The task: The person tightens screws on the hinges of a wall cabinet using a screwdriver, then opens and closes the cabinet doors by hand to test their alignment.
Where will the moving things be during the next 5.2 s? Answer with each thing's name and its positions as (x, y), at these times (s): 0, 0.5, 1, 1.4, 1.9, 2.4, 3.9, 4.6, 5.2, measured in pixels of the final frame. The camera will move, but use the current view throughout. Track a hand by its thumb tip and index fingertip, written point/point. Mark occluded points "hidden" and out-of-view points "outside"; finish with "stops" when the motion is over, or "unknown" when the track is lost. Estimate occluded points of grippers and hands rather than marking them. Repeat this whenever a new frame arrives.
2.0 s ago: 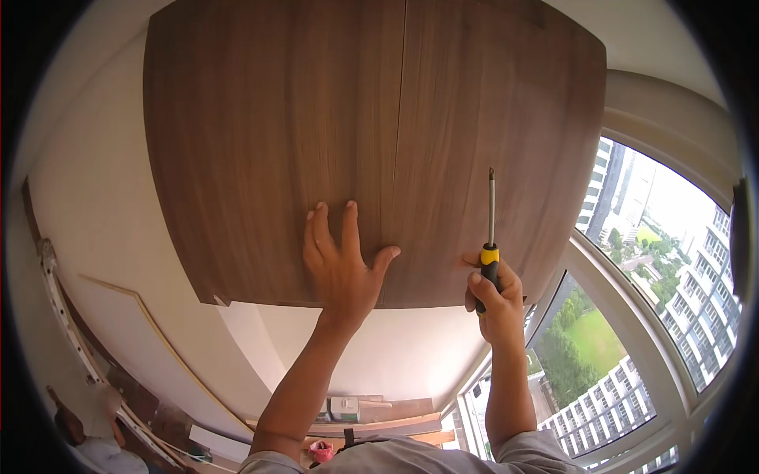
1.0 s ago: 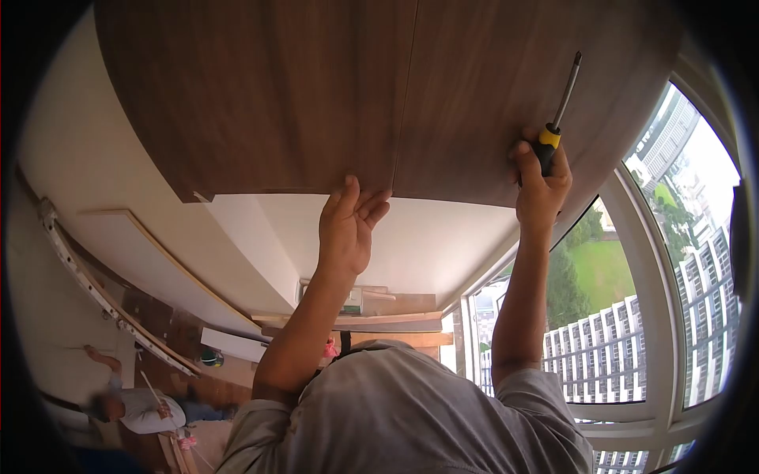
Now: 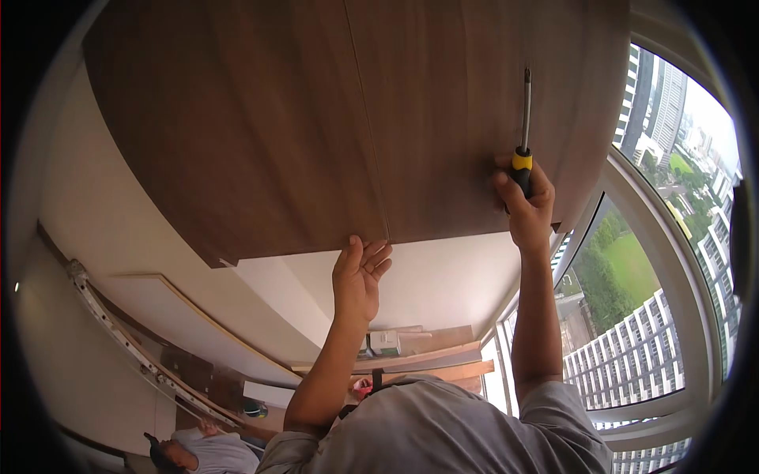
black and yellow screwdriver: (523, 158) (522, 160) (525, 160) (525, 163) (555, 195) (629, 269) (710, 362) (638, 300) (512, 165)
brown cabinet door with white inside: (243, 124) (216, 91) (181, 148) (95, 220) (178, 251) stops
brown cabinet door with white inside: (486, 113) (486, 113) (486, 113) (486, 113) (486, 113) (498, 76) (692, 162) (685, 214) (685, 214)
left hand: (352, 236)/(366, 240) (342, 279)/(357, 271) (283, 353)/(308, 354) (203, 386)/(208, 388) (344, 255)/(308, 214) (424, 247)/(409, 238) (630, 401)/(627, 368) (549, 236)/(563, 225) (497, 167)/(475, 173)
right hand: (499, 171)/(499, 159) (500, 172)/(500, 162) (501, 169)/(501, 160) (501, 170)/(499, 160) (536, 207)/(532, 197) (613, 271)/(612, 263) (696, 365)/(703, 333) (627, 323)/(604, 286) (542, 158)/(523, 152)

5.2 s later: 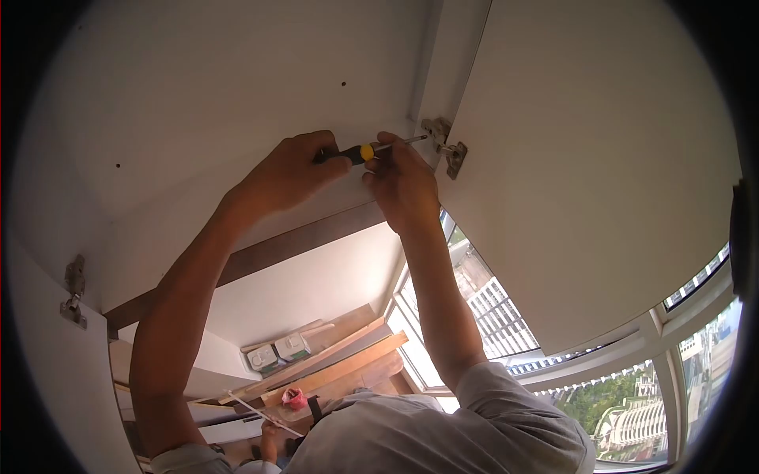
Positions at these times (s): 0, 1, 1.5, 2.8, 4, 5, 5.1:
black and yellow screwdriver: (366, 152) (371, 147) (373, 141) (371, 134) outside outside outside
left hand: (347, 160)/(322, 171) (350, 137)/(346, 168) (362, 138)/(341, 160) (361, 143)/(333, 139) outside outside outside
right hand: (403, 136)/(379, 133) (409, 138)/(391, 136) (372, 176)/(373, 180) (372, 172)/(373, 169) outside (406, 38)/(387, 36) (354, 142)/(348, 138)

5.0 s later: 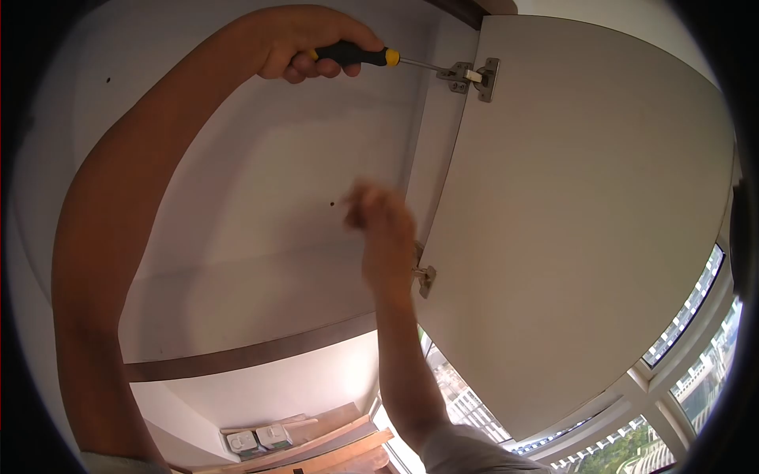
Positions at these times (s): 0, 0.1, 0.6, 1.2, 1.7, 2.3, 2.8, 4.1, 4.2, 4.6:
black and yellow screwdriver: (390, 57) (392, 54) (395, 50) (396, 59) (397, 59) (225, 162) (310, 442) (168, 307) stops
brown cabinet door with white inside: (575, 213) (575, 213) (575, 213) (575, 213) (575, 213) (579, 224) (453, 232) (272, 174) stops
left hand: (388, 44)/(349, 66) (393, 45)/(337, 61) (387, 36)/(342, 52) (382, 64)/(363, 47) (374, 72)/(360, 52) (238, 169)/(230, 190) (361, 456)/(333, 411) (196, 302)/(184, 316) stops
right hand: (374, 190)/(359, 185) (332, 273)/(327, 269) (330, 278)/(327, 276) (332, 279)/(329, 278) (330, 281)/(328, 281) (482, 377)/(459, 383) (417, 421)/(388, 424) (554, 328)/(562, 324) (556, 326)/(562, 323) (550, 329)/(556, 325)

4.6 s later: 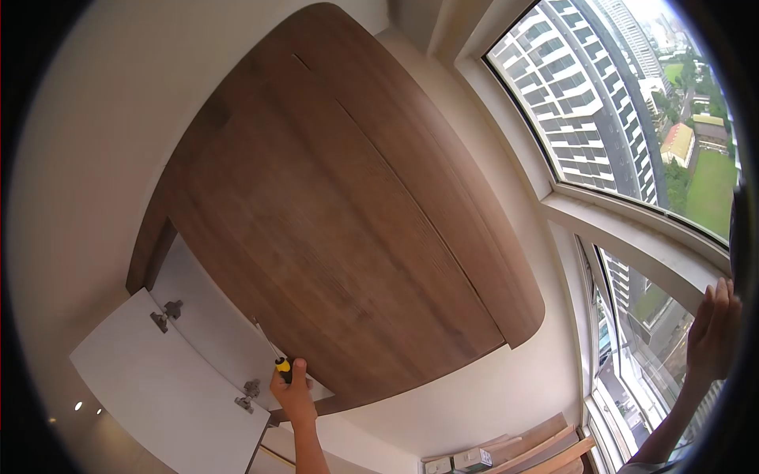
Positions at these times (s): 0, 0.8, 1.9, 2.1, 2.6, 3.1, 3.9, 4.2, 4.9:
black and yellow screwdriver: (282, 364) (307, 379) (311, 388) (304, 414) (297, 458) outside outside outside (351, 451)
brown cabinet door with white inside: (332, 243) (332, 243) (329, 251) (314, 251) (284, 273) (286, 287) (525, 183) (536, 199) (689, 183)
left hand: (300, 354)/(298, 364) (329, 372)/(320, 375) (332, 383)/(325, 390) (326, 410)/(320, 410) (324, 458)/(316, 444) outside outside outside (362, 451)/(365, 439)
right hand: (717, 288)/(724, 277) (708, 289)/(718, 291) (718, 284)/(725, 270) (719, 283)/(727, 272) (718, 283)/(725, 275) (718, 300)/(726, 294) (709, 306)/(724, 290) (706, 290)/(724, 266) unknown

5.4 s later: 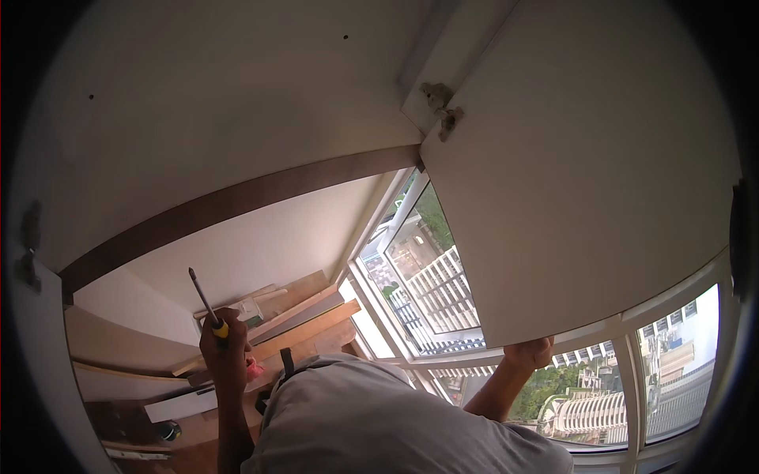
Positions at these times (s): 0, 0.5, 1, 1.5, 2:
black and yellow screwdriver: (219, 328) (213, 372) (226, 363) (254, 352) (258, 344)
brown cabinet door with white inside: (581, 184) (388, 119) (385, 130) (598, 182) (593, 171)
left hand: (239, 317)/(236, 313) (232, 356)/(225, 341) (250, 349)/(243, 328) (277, 343)/(274, 328) (280, 336)/(276, 320)
right hand: (545, 341)/(540, 311) (393, 325)/(372, 279) (383, 254)/(326, 255) (483, 290)/(446, 307) (505, 297)/(489, 314)

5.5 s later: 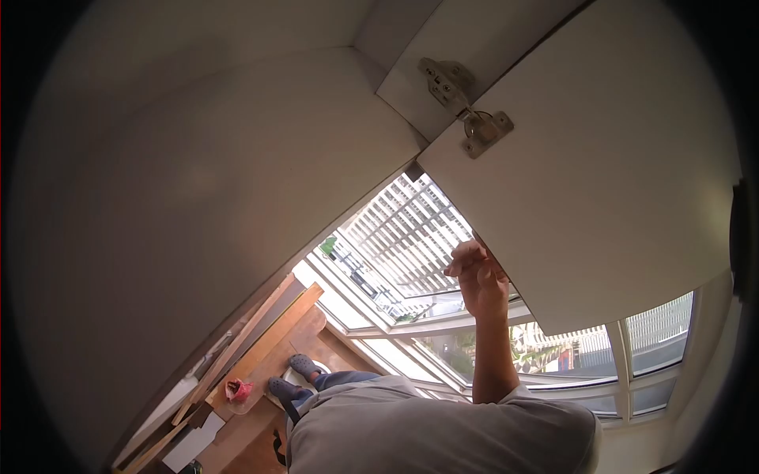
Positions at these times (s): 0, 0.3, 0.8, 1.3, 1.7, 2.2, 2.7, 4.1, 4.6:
black and yellow screwdriver: hidden hidden hidden hidden hidden outside (549, 282) (574, 230) hidden
brown cabinet door with white inside: (593, 184) (597, 187) (609, 188) (551, 176) (285, 63) (222, 19) outside stops
right hand: (493, 263)/(475, 241) (547, 293)/(520, 291) (537, 325)/(520, 356) (449, 402)/(418, 428) (361, 406)/(331, 428) (435, 440)/(366, 456) (562, 267)/(541, 266) (569, 230)/(578, 220) unknown

